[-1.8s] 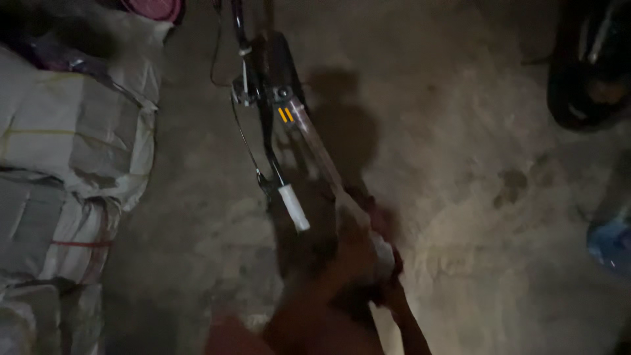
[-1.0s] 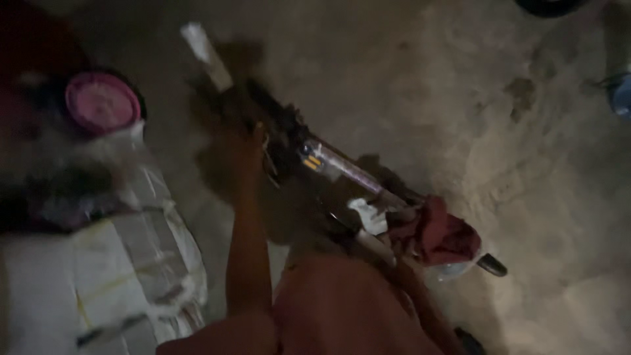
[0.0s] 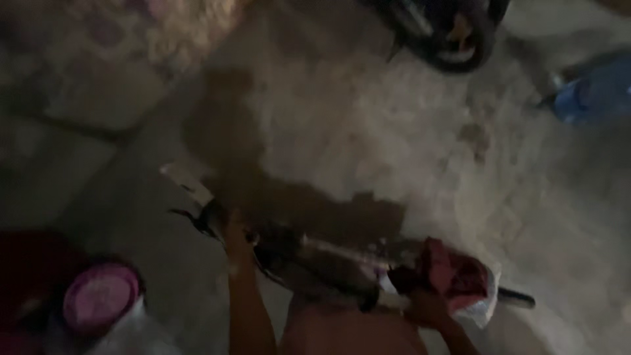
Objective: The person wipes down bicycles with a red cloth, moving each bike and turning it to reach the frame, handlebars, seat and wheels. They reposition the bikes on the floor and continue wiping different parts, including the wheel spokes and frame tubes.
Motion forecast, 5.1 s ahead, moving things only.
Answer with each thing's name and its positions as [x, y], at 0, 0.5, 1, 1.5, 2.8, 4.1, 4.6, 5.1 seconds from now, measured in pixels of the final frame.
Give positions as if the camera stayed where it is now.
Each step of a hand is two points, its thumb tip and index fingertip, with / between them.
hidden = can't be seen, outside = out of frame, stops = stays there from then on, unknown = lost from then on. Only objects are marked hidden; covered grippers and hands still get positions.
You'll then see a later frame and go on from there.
red cloth: [449, 276] [463, 244] [437, 227] [425, 135] [409, 199] [534, 286] [586, 177] [452, 69]
purple bicycle with white grips: [340, 253] [360, 174] [386, 113] [371, 52] [381, 78] [420, 109] [410, 80] [378, 61]
left hand: [236, 208]/[238, 205] [304, 100]/[305, 103] [344, 36]/[341, 44] [322, 23]/[317, 31] [349, 24]/[330, 1] [490, 184]/[462, 163] [420, 142]/[391, 143] [390, 127]/[368, 139]
right hand: [398, 311]/[408, 304] [406, 257]/[419, 256] [405, 219]/[414, 214] [410, 164]/[431, 162] [391, 248]/[389, 250] [581, 309]/[571, 305] [595, 158]/[591, 170] [485, 55]/[487, 57]

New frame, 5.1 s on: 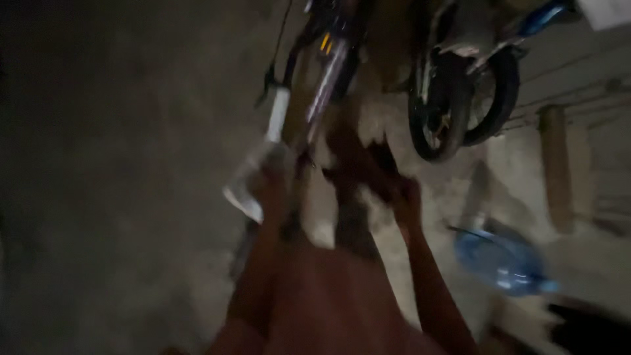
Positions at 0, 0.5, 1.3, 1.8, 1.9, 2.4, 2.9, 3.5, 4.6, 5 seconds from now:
red cloth: [363, 166] [325, 96] [312, 87] [315, 84] [313, 83] [290, 86] [362, 119] [290, 3] [346, 1] [370, 14]
purple bicycle with white grips: [320, 99] [292, 117] [293, 124] [271, 112] [265, 106] [218, 64] outside outside outside outside
left hand: [281, 162]/[259, 155] [248, 177]/[226, 192] [245, 198]/[243, 227] [209, 167]/[205, 191] [194, 158]/[187, 182] [128, 70]/[108, 87] outside outside outside outside
right hand: [393, 179]/[394, 182] [322, 61]/[320, 52] [315, 87]/[314, 70] [320, 85]/[325, 72] [319, 84]/[326, 72] [293, 87]/[309, 81] [334, 69]/[350, 77] outside/[296, 13] outside/[339, 12] [365, 9]/[369, 33]

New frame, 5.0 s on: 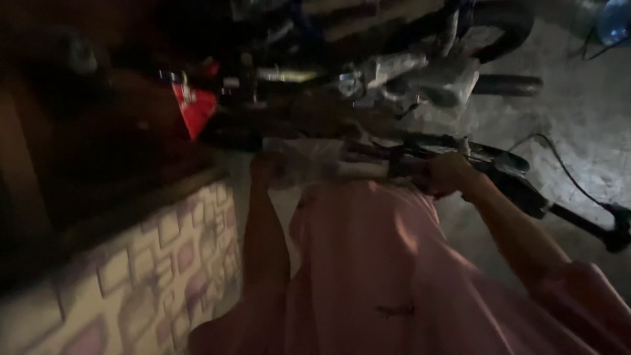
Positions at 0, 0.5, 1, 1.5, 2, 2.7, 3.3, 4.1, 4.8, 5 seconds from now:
red cloth: [419, 179] [401, 156] [517, 152] outside [572, 156] [589, 106] [565, 213] [583, 83] [570, 171] [586, 208]
purple bicycle with white grips: [370, 156] [359, 138] [377, 122] [399, 126] [400, 129] [389, 129] [393, 153] [393, 120] stops
left hand: [279, 148]/[276, 146] [311, 134]/[304, 122] [348, 115]/[346, 103] [352, 116]/[343, 108] [344, 122]/[344, 115] [338, 116]/[335, 109] [328, 147]/[326, 159] [348, 86]/[344, 70] [543, 186]/[562, 158] [577, 229]/[579, 217]
right hand: [423, 190]/[435, 182] [395, 145]/[411, 143] [586, 125]/[613, 120] outside outside [608, 156]/[626, 150] [597, 205]/[608, 191] [616, 125]/outside outside outside

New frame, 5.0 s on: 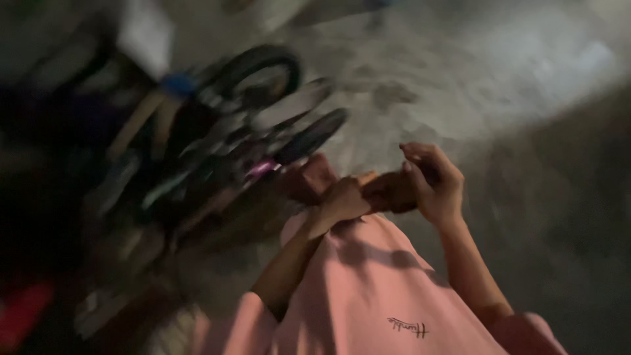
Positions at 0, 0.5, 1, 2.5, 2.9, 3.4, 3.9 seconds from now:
red cloth: [350, 187] [467, 124] outside outside outside outside outside
left hand: [375, 198]/[377, 183] [449, 145]/[443, 143] [630, 75]/[614, 67] outside outside outside outside
right hand: [410, 166]/[411, 151] [464, 172]/[490, 146] outside outside outside outside outside

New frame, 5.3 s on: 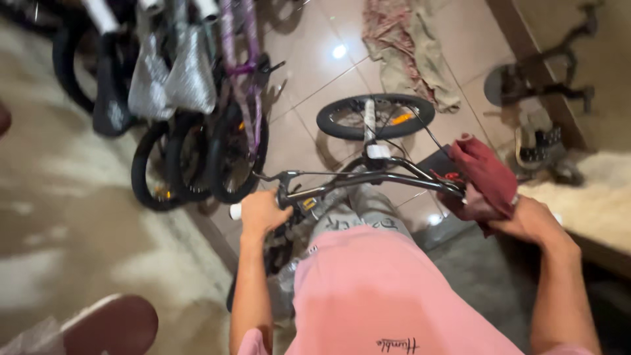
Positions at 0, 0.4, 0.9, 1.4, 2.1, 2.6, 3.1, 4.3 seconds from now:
red cloth: [483, 179] [495, 282] outside outside outside outside outside outside
silver bicycle with black handlebar: [330, 197] [344, 224] [376, 256] [424, 267] [442, 300] [456, 332] outside outside
left hand: [292, 208]/[279, 197] [334, 218]/[326, 206] [403, 256]/[397, 241] [499, 256]/[499, 243] [515, 313]/[516, 299] [502, 338]/[506, 321] outside outside
right hand: [490, 227]/[497, 205] [479, 319]/[488, 298] outside outside outside outside outside outside

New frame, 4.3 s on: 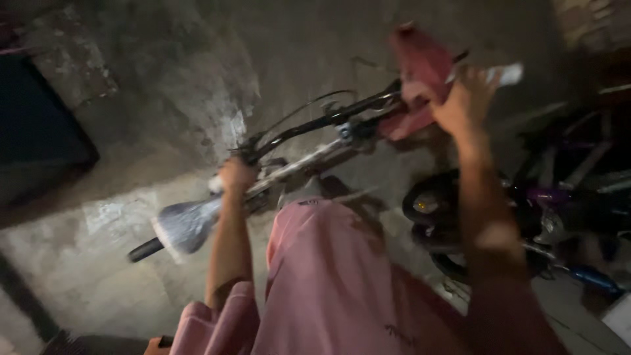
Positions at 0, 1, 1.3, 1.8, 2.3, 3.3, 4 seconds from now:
red cloth: [419, 81] outside [400, 64] [456, 20] [441, 54] [360, 107] [489, 31]
silver bicycle with black handlebar: [301, 165] [385, 105] [379, 105] [381, 108] [380, 106] [372, 106] [380, 101]
left hand: [263, 166]/[240, 156] [355, 117]/[347, 111] [359, 121]/[352, 114] [358, 124]/[350, 117] [359, 120]/[351, 113] [362, 129]/[354, 124] [361, 128]/[352, 123]
right hand: [430, 99]/[458, 68] [462, 16]/outside [419, 91]/[414, 63] [448, 16]/outside [443, 59]/[443, 38] [355, 122]/[343, 114] [480, 64]/[483, 48]

